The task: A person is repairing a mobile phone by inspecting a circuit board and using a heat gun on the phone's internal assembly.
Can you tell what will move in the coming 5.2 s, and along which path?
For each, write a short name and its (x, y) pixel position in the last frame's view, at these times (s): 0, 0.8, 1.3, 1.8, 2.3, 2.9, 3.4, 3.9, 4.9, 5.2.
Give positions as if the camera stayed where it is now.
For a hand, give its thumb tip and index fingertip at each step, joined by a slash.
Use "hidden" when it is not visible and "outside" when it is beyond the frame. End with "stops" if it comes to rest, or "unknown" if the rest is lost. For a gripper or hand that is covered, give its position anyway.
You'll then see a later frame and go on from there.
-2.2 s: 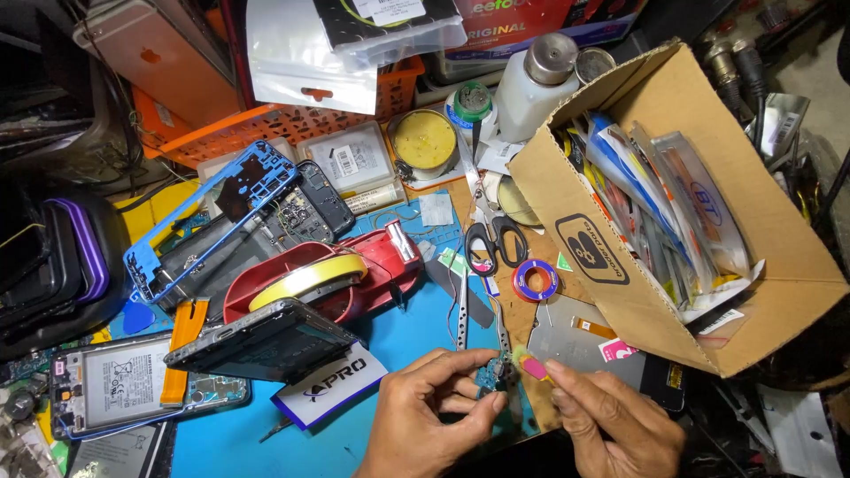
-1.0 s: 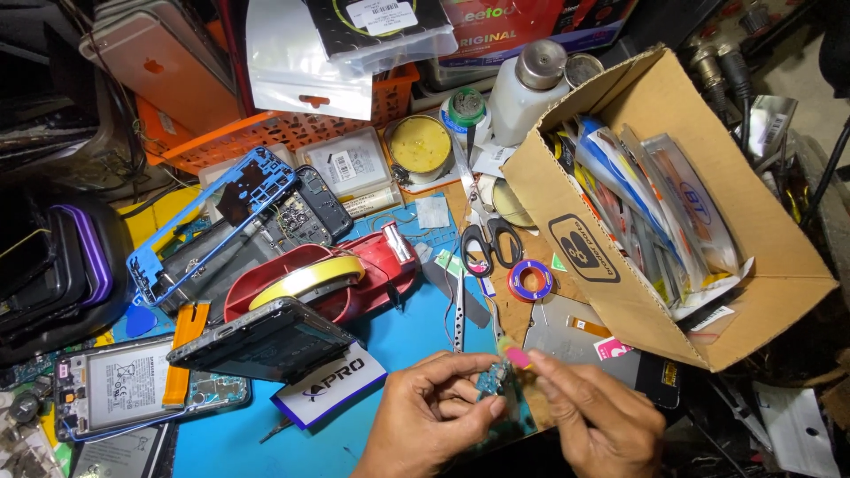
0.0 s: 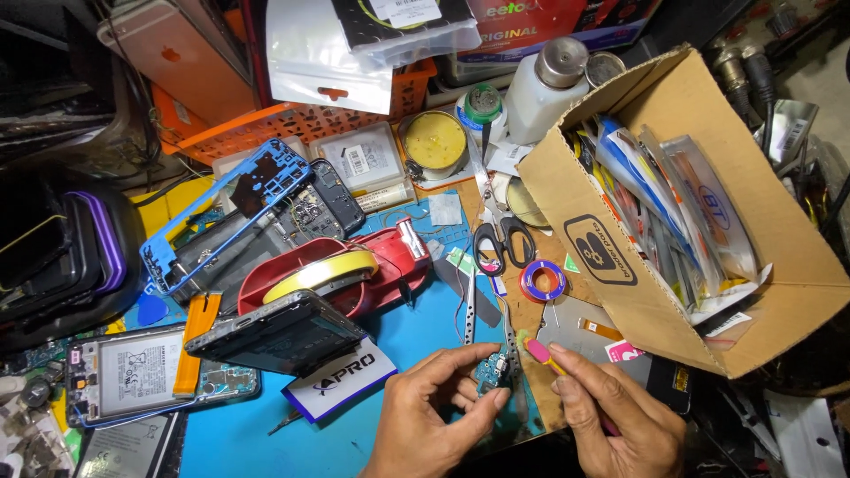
small blue circuit board: (493, 373) (485, 379) (484, 376) (483, 379) (521, 406) (556, 456) (551, 458) (479, 459) (458, 402) (472, 407)
pink and yellow toothbrush: (546, 357) (786, 189) (591, 24) (577, 50) (640, 415) outside outside (484, 332) (524, 351) (524, 351)
square white wipe: (445, 210) (445, 210) (445, 210) (445, 210) (445, 210) (445, 210) (445, 210) (445, 210) (466, 391) (480, 392)
left hand: (506, 391)/(497, 347) (474, 397)/(475, 354) (484, 396)/(486, 354) (485, 391)/(493, 352) (524, 427)/(529, 386) outside/(561, 438) outside/(559, 442) outside/(495, 434) (463, 398)/(475, 379) (466, 396)/(476, 378)
right hand: (565, 379)/(558, 345) (801, 237)/(784, 185) (642, 26)/(577, 30) (613, 46)/(574, 44) (718, 455)/(656, 400) outside/(591, 468) outside/(590, 469) (503, 350)/(479, 315) (476, 434)/(475, 415) (524, 372)/(521, 354)

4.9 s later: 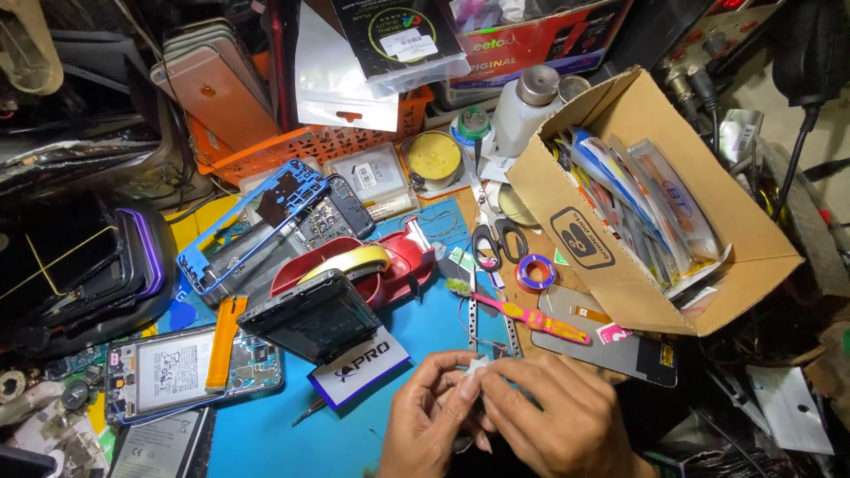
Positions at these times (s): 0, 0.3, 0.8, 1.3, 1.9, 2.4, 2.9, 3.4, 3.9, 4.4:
small blue circuit board: (470, 381) (483, 386) (479, 383) (486, 377) (490, 375) (491, 374) (491, 376) (489, 378) (497, 380) (495, 381)
perforated metal tweezers: (513, 337) (513, 337) (541, 333) (563, 367) (559, 375) (536, 385) (544, 392) (540, 386) (549, 386) (547, 389)
square white wipe: (477, 368) (489, 375) (496, 378) (499, 367) (501, 373) (504, 372) (502, 372) (499, 365) stops
left hand: (474, 375)/(483, 361) (476, 375)/(484, 362) (490, 381)/(486, 364) (484, 374)/(485, 355) (489, 373)/(488, 358) (493, 371)/(488, 360) (488, 371)/(490, 359) (481, 368)/(490, 357) (488, 372)/(493, 364) (488, 370)/(495, 372)
right hand: (488, 390)/(487, 377) (526, 348)/(523, 331) (537, 333)/(525, 312) (516, 375)/(518, 374) (513, 381)/(514, 381) (546, 390)/(535, 374) (525, 375)/(523, 374) stops

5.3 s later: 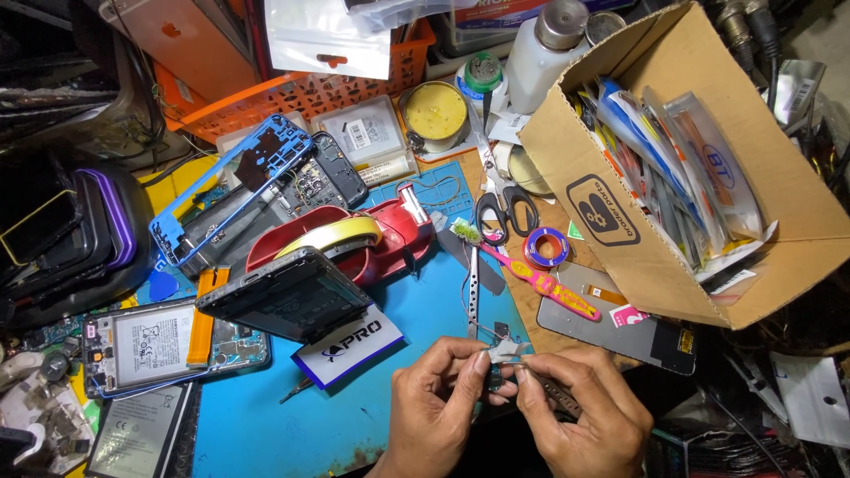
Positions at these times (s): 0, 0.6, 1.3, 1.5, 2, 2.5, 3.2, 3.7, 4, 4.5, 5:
perforated metal tweezers: (550, 388) (550, 386) (549, 383) (548, 385) (547, 386) (544, 389) (543, 389) (544, 390) (547, 386) (549, 385) (556, 368)
left hand: (488, 357)/(496, 358) (489, 357)/(496, 360) (488, 359)/(493, 366) (485, 354)/(492, 361) (482, 353)/(494, 357) (482, 357)/(490, 363) (482, 356)/(489, 361) (484, 357)/(491, 361) (485, 357)/(491, 366) (488, 359)/(496, 354) (483, 354)/(482, 339)
right hand: (526, 362)/(527, 357) (523, 362)/(526, 355) (518, 358)/(525, 348) (515, 359)/(520, 352) (522, 361)/(522, 357) (513, 365)/(516, 358) (514, 367)/(516, 360) (516, 366)/(518, 361) (520, 360)/(521, 353) (523, 371)/(521, 346) (507, 370)/(506, 363)

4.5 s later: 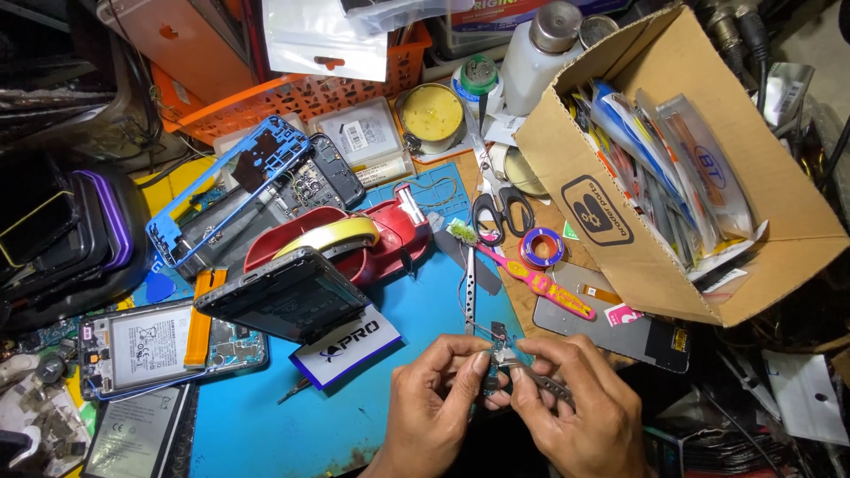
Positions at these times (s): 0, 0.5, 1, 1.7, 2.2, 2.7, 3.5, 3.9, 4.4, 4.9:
small blue circuit board: (493, 370) (487, 370) (480, 372) (483, 350) stops
perforated metal tweezers: (546, 384) (553, 366) (546, 366) (581, 350) (570, 355) (564, 355) (548, 374) (551, 379) stops
left hand: (486, 358)/(494, 353) (481, 353)/(480, 338) (473, 345)/(474, 345) (482, 345)/(478, 358) (486, 349)/(483, 350) (502, 363)/(487, 352) (497, 363)/(477, 349) (489, 354)/(478, 359) (489, 356)/(478, 366) (489, 354)/(488, 361)
right hand: (520, 370)/(518, 346) (504, 369)/(503, 363) (505, 368)/(502, 358) (527, 343)/(524, 336) (512, 355)/(515, 334) (506, 354)/(515, 337) (528, 360)/(526, 356) (527, 360)/(526, 360) (521, 359)/(521, 356) (519, 363)/(519, 361)

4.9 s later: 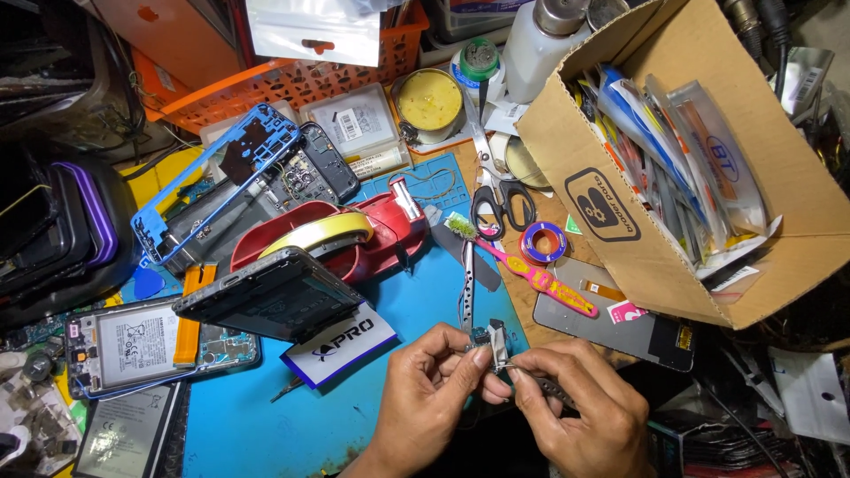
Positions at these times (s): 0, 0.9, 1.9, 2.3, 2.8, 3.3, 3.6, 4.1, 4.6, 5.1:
small blue circuit board: (485, 348) (482, 346) (486, 350) (482, 345) (465, 338) (464, 337) (461, 336) (467, 335) stops
perforated metal tweezers: (546, 384) (544, 381) (537, 385) (559, 385) (546, 316) (462, 186) (438, 194) (506, 224) (570, 350) (555, 358)
square white wipe: (497, 344) (499, 340) (498, 354) (497, 348) (507, 304) (490, 310) stops
folded white wipe: (433, 214) (433, 214) (433, 214) (433, 214) (433, 214) (433, 214) (439, 219) (452, 229) (493, 345) (491, 337)
left hand: (487, 354)/(485, 360) (485, 355)/(482, 352) (486, 355)/(489, 362) (484, 353)/(485, 359) (465, 340)/(466, 343) (462, 341)/(462, 330) (456, 338)/(464, 328) (462, 340)/(470, 327) (476, 349)/(472, 325) (478, 348)/(468, 326)
right hand: (518, 364)/(518, 362) (519, 360)/(517, 358) (519, 368)/(516, 368) (509, 372)/(525, 356) (514, 311)/(520, 296) (460, 202)/(474, 192) (435, 207)/(428, 196) (488, 232)/(484, 239) (515, 344)/(515, 342) (523, 348)/(507, 335)

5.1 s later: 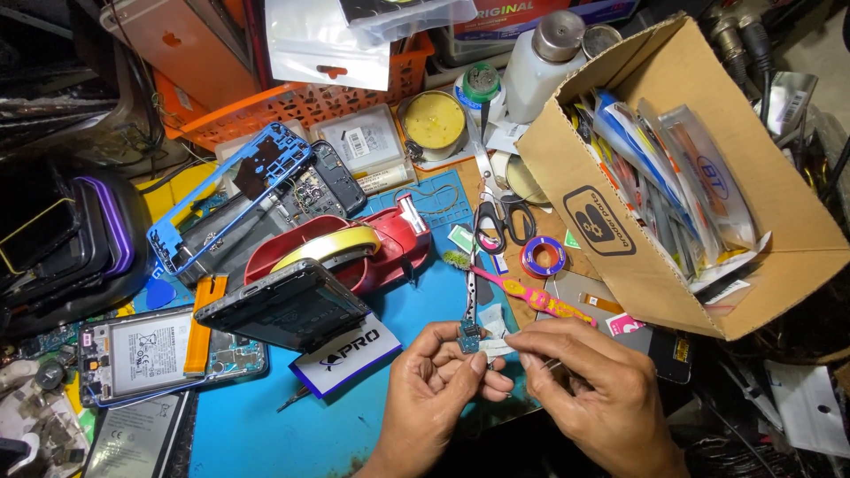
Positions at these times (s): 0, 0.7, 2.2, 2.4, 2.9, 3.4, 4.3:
small blue circuit board: (473, 340) (479, 343) (492, 351) stops
perforated metal tweezers: (558, 366) (543, 375) (550, 386) (547, 387) (550, 384) (546, 385) (559, 378)
folded white wipe: (495, 347) (504, 349) (511, 356) (510, 356) (511, 354) (509, 354) (519, 357)
left hand: (482, 357)/(473, 336) (492, 363)/(480, 348) (494, 362)/(497, 367) stops
right hand: (527, 357)/(511, 343) (531, 366)/(518, 356) (521, 367)/(519, 361) (523, 371)/(520, 372) (525, 363)/(523, 364) (521, 365)/(521, 367) (537, 360)/(529, 352)

